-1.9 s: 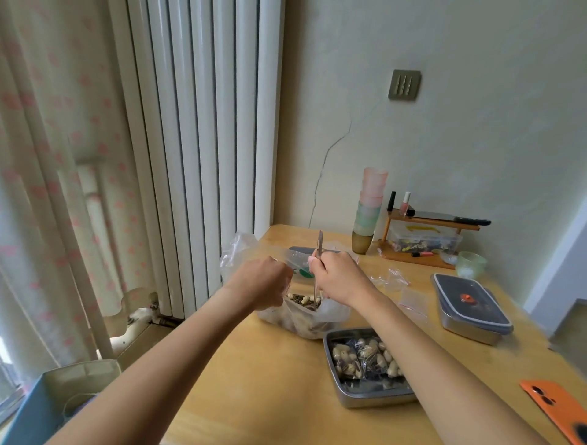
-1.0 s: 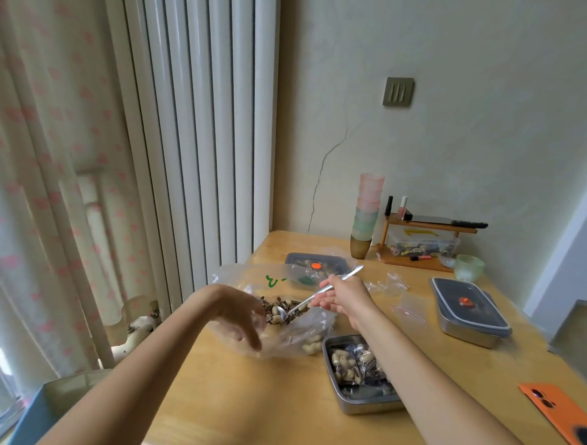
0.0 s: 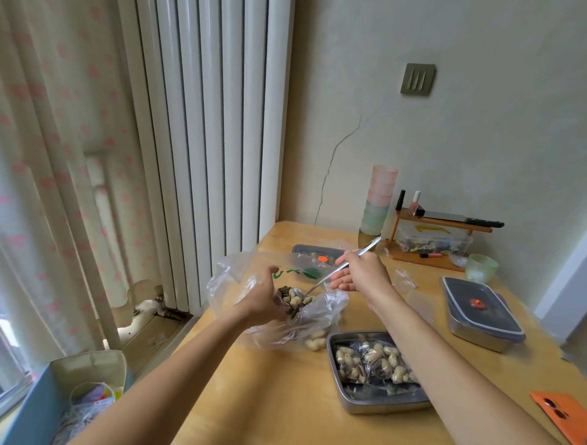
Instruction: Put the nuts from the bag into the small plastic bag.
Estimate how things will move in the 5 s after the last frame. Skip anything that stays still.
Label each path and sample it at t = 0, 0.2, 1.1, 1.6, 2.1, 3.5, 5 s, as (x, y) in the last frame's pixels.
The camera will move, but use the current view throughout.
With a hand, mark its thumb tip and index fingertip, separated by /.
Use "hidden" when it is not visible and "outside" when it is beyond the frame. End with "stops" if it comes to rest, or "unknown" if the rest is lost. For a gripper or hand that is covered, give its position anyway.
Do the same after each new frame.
metal spoon: (336, 271) (333, 271) (314, 248) (307, 248) (298, 251) (312, 278) (341, 273)
small zip bag filled with nuts: (280, 310) (280, 310) (291, 301) (291, 302) (289, 302) hidden (267, 311)
left hand: (279, 316)/(277, 270) (287, 313)/(275, 279) (305, 301)/(293, 299) (305, 299)/(291, 290) (304, 300)/(290, 296) (266, 268)/(262, 271) (273, 304)/(267, 271)
right hand: (351, 259)/(338, 266) (347, 252)/(335, 265) (313, 226)/(315, 242) (303, 227)/(305, 238) (292, 231)/(298, 236) (317, 258)/(317, 278) (358, 259)/(344, 268)

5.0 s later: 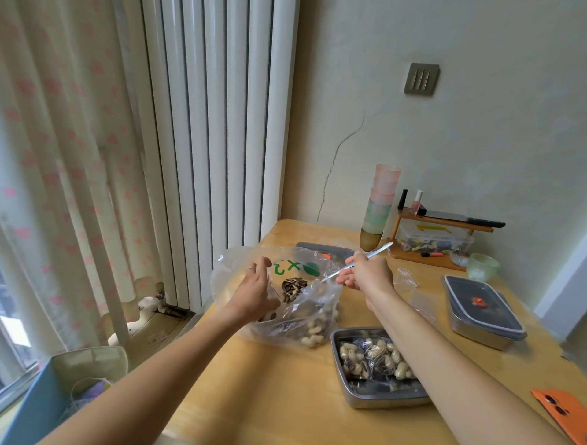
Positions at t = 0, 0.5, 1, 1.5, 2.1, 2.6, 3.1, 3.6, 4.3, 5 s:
metal spoon: (345, 270) (339, 258) (310, 251) (305, 251) (300, 259) (321, 263) (332, 263) (325, 267) (350, 269) (355, 279)
large clear plastic bag of nuts: (280, 300) (280, 300) (280, 300) (280, 300) (280, 300) (276, 305) (277, 306) (274, 309) (291, 295) (288, 300)
left hand: (277, 301)/(271, 268) (291, 302)/(280, 265) (286, 294)/(278, 265) (287, 290)/(277, 261) (289, 295)/(277, 264) (262, 294)/(256, 294) (275, 293)/(275, 303) (294, 335)/(290, 327) (300, 287)/(306, 284) (288, 297)/(289, 288)
right hand: (361, 257)/(348, 266) (352, 239)/(340, 253) (313, 233)/(315, 246) (311, 235)/(308, 240) (307, 240)/(305, 246) (314, 252)/(318, 260) (327, 248)/(333, 264) (329, 253)/(326, 261) (355, 251)/(348, 266) (375, 262)/(363, 274)

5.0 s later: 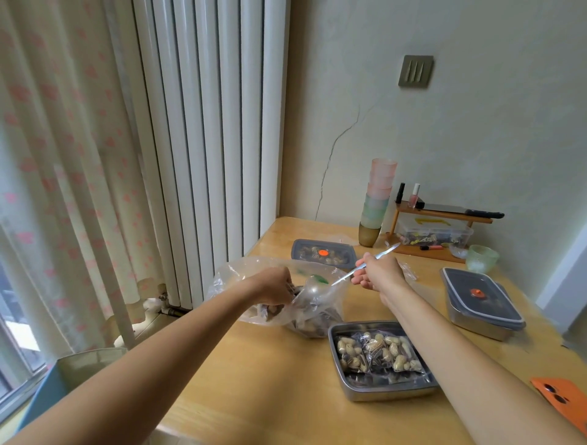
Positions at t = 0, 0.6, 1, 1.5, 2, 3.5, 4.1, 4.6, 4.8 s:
metal spoon: (351, 273) (346, 268) (347, 270) (337, 287) (350, 280) stops
small zip bag filled with nuts: (278, 304) (284, 293) (280, 285) (278, 289) (280, 288) (276, 287) (279, 284) (284, 298) (283, 300)
left hand: (286, 294)/(286, 285) (285, 287)/(280, 268) (284, 288)/(273, 260) (285, 287)/(281, 271) (288, 290)/(280, 269) (290, 286)/(283, 288) (282, 264)/(287, 275) (287, 286)/(291, 286) (288, 289)/(294, 289)
right hand: (372, 257)/(360, 269) (368, 247)/(356, 258) (366, 248)/(355, 261) (355, 272)/(354, 283) (294, 276)/(287, 277) (293, 278)/(295, 275) (297, 268)/(297, 267) (297, 283)/(294, 284) (296, 285)/(293, 286)

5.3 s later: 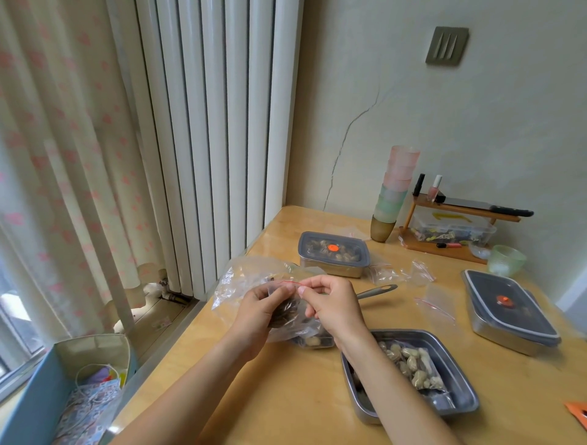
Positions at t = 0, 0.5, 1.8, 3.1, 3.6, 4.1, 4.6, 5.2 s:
small zip bag filled with nuts: (288, 306) (299, 291) (307, 294) (310, 297) (310, 296) (311, 296) (310, 292) (318, 292)
left hand: (292, 287)/(298, 292) (304, 273)/(309, 278) (310, 277)/(314, 285) (311, 279)/(311, 286) (307, 274)/(312, 283) (311, 276)/(310, 283) (305, 274)/(308, 282) (323, 296)/(315, 275)
right hand: (302, 289)/(299, 288) (316, 274)/(312, 275) (318, 279)/(320, 284) (316, 282)/(320, 288) (318, 280)/(321, 286) (317, 282)/(320, 288) (321, 279)/(321, 281) (341, 278)/(324, 278)

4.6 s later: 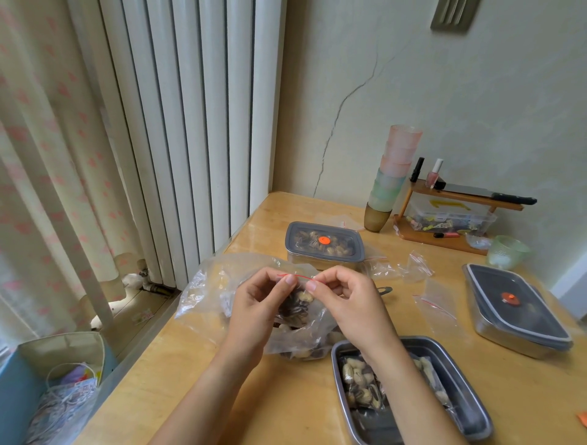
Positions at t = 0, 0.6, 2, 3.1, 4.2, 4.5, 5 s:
small zip bag filled with nuts: (297, 299) (306, 298) (369, 382) (369, 405) (365, 410) stops
small empty clear zip bag: (385, 269) (385, 269) (385, 269) (385, 269) (406, 272) (336, 308) (306, 295)
left hand: (292, 277)/(296, 286) (314, 305)/(304, 279) (391, 427)/(365, 385) (367, 356)/(355, 377) (364, 334)/(355, 353) (323, 311)/(325, 297) (323, 292)/(320, 292)
right hand: (310, 282)/(311, 285) (335, 281)/(314, 282) (377, 405)/(386, 400) (372, 414)/(380, 423) (414, 278)/(400, 288) (342, 301)/(333, 301) (311, 289)/(315, 282)

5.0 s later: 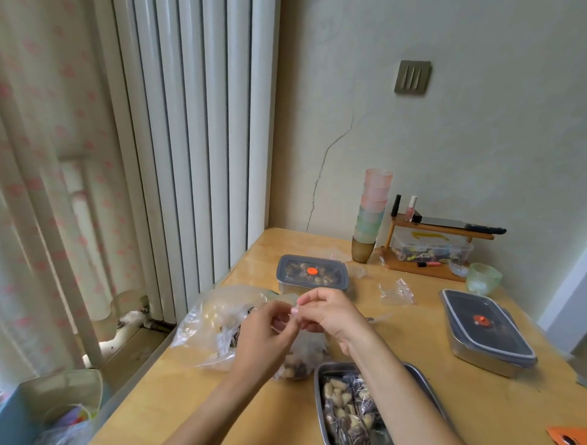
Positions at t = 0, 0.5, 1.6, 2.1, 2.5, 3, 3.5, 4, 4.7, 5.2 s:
metal spoon: (369, 319) (369, 319) (369, 319) hidden hidden hidden hidden (334, 328) (327, 328) (304, 306)
large clear plastic bag of nuts: (240, 332) (240, 332) (240, 332) (240, 332) (240, 332) (240, 332) (240, 332) (240, 332) (253, 327) (252, 329)
small empty clear zip bag: (292, 319) (286, 317) (275, 321) (286, 323) (293, 304) (292, 311) (284, 301) (269, 325) (295, 341) (276, 330)
left hand: (303, 314)/(301, 314) (281, 311)/(288, 320) (279, 312)/(279, 315) (284, 308)/(285, 311) (308, 317)/(299, 291) (308, 331)/(300, 308) (297, 309)/(291, 300) (261, 329)/(263, 325) (298, 348)/(291, 345) (271, 328)/(271, 323)
right hand: (294, 313)/(299, 307) (291, 309)/(290, 297) (278, 330)/(280, 334) (291, 329)/(291, 333) (298, 300)/(290, 298) (306, 313)/(288, 307) (314, 308)/(284, 298) (345, 330)/(344, 325) (343, 333)/(346, 333) (313, 279)/(316, 278)

